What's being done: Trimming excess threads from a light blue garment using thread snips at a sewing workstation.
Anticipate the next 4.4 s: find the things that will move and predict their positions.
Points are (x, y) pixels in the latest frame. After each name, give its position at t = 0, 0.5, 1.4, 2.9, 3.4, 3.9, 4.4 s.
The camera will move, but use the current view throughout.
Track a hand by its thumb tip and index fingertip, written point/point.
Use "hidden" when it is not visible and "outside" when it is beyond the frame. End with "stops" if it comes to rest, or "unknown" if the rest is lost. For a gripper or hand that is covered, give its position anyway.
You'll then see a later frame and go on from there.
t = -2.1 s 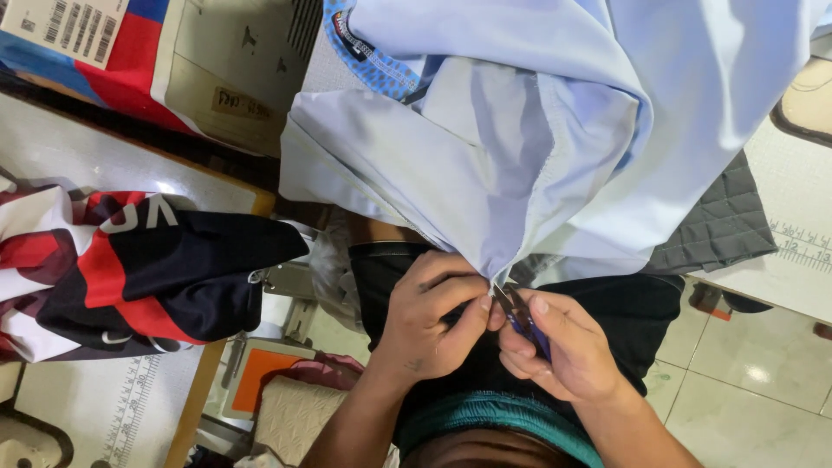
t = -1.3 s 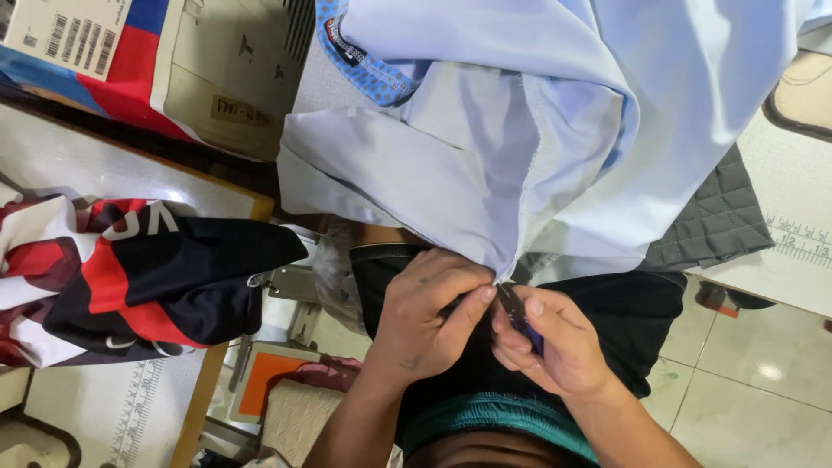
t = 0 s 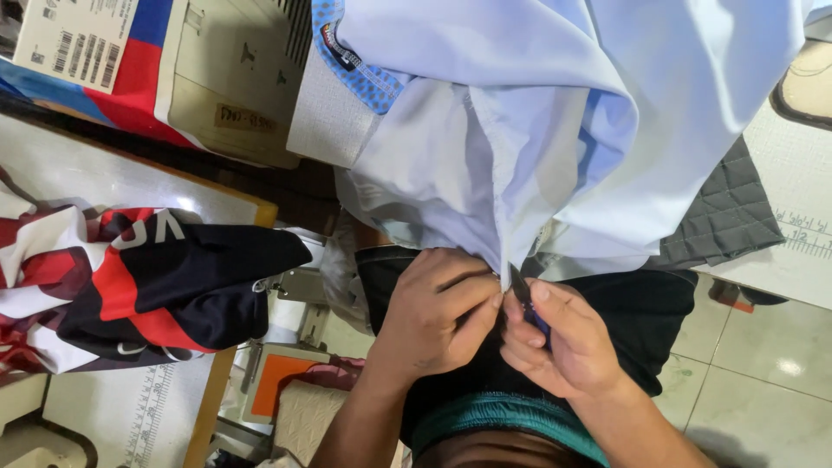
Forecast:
left hand: (495, 289)/(497, 289) (494, 278)/(498, 271) (495, 278)/(500, 273) (499, 280)/(506, 273) (498, 274)/(500, 264) (499, 275)/(503, 268) (499, 270)/(503, 261)

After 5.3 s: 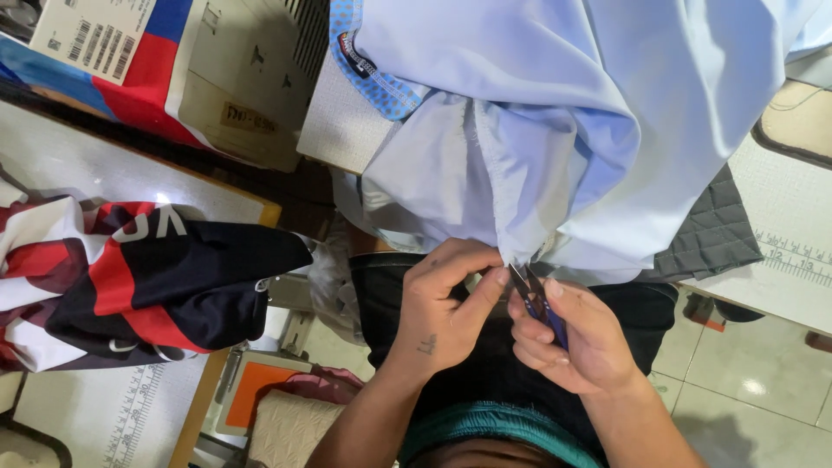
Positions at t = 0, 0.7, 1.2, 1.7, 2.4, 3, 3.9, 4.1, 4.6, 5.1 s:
right hand: (548, 284)/(513, 314) (541, 288)/(506, 318) (545, 279)/(507, 314) (541, 287)/(518, 319) (546, 283)/(512, 314) (545, 291)/(512, 321) (534, 279)/(519, 314) (532, 283)/(516, 318) (540, 278)/(510, 313) (534, 274)/(516, 309)

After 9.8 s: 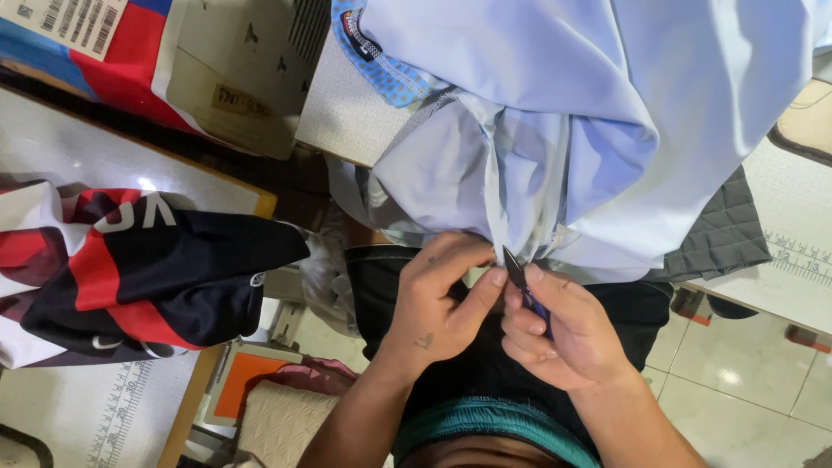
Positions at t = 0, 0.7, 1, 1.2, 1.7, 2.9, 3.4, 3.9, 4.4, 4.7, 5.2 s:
blue-handled thread snips: (525, 289) (528, 289) (527, 290) (527, 287) (519, 282) (517, 281) (515, 284) (516, 278) (554, 270) (558, 269) (590, 269)
left hand: (496, 269)/(501, 251) (489, 260)/(496, 249) (486, 261)/(492, 247) (483, 260)/(490, 249) (486, 264)/(495, 256) (487, 257)/(492, 248) (479, 242)/(484, 238) (481, 248)/(488, 243) (492, 256)/(494, 256) (509, 267)/(506, 259) (511, 269)/(513, 273)
right hand: (531, 270)/(513, 304) (537, 265)/(503, 301) (537, 268)/(501, 304) (538, 265)/(501, 303) (523, 259)/(504, 296) (522, 256)/(502, 291) (525, 263)/(493, 297) (527, 256)/(492, 291) (552, 283)/(534, 268) (521, 277)/(527, 266) (557, 272)/(557, 258)

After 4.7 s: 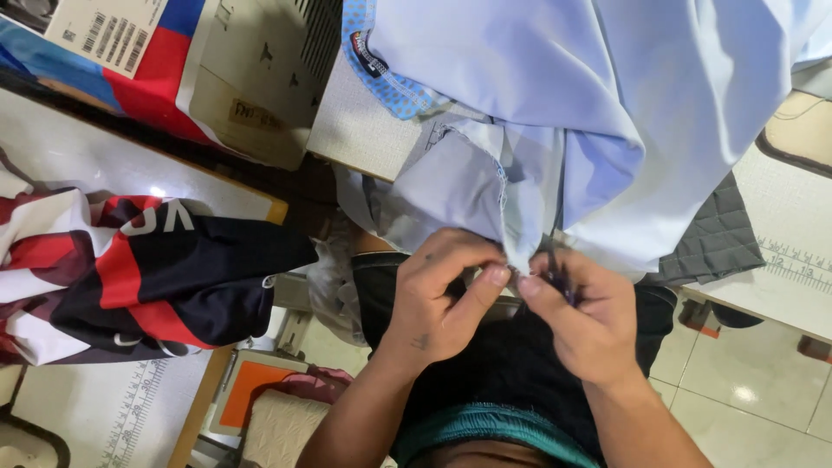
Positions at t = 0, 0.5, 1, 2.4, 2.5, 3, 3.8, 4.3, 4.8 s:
blue-handled thread snips: (556, 274) (587, 274) (562, 285) (571, 274) (570, 274) (557, 316) (539, 317) (571, 310) (569, 298)
left hand: (507, 270)/(504, 263) (508, 272)/(511, 276) (494, 260)/(503, 266) (519, 284)/(519, 281) (519, 286)/(518, 284) (500, 278)/(501, 277) (509, 285)/(510, 284) (518, 299)/(516, 295) (519, 297)/(515, 289)
right hand: (520, 282)/(526, 272) (555, 277)/(555, 264) (515, 291)/(529, 279) (529, 274)/(531, 270) (530, 274)/(532, 271) (573, 309)/(515, 306) (548, 307)/(521, 336) (523, 303)/(535, 296) (537, 294)/(543, 301)

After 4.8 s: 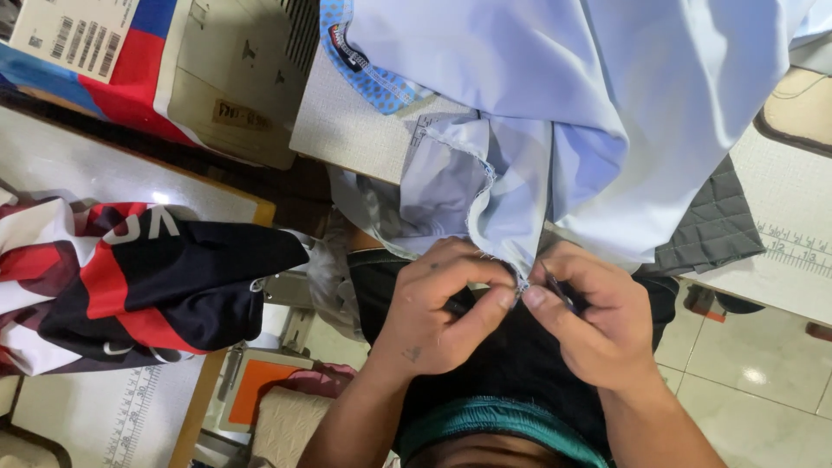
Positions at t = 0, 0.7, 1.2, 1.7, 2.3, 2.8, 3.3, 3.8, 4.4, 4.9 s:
light blue garment: (562, 130) (562, 132) (562, 133) (563, 128) (559, 114) (553, 104) (551, 97) (550, 96) (549, 109) (548, 110)
blue-handled thread snips: (563, 292) (575, 287) (634, 272) (617, 283) (527, 236) (573, 233) (566, 242) (603, 247) (601, 281) (612, 264)
left hand: (511, 293)/(507, 285) (488, 287)/(482, 289) (441, 290)/(437, 302) (457, 248)/(450, 254) (438, 282)/(427, 297) (491, 266)/(441, 211) (475, 256)/(440, 279) (508, 256)/(490, 257) (507, 274)/(516, 264) (528, 281)/(523, 271)
right hand: (530, 289)/(536, 296) (540, 287)/(552, 282) (608, 251)/(615, 264) (592, 264)/(597, 258) (514, 243)/(522, 194) (536, 223)/(551, 211) (572, 224)/(554, 221) (553, 251)/(568, 248) (559, 271)/(569, 270) (572, 260)/(572, 257)

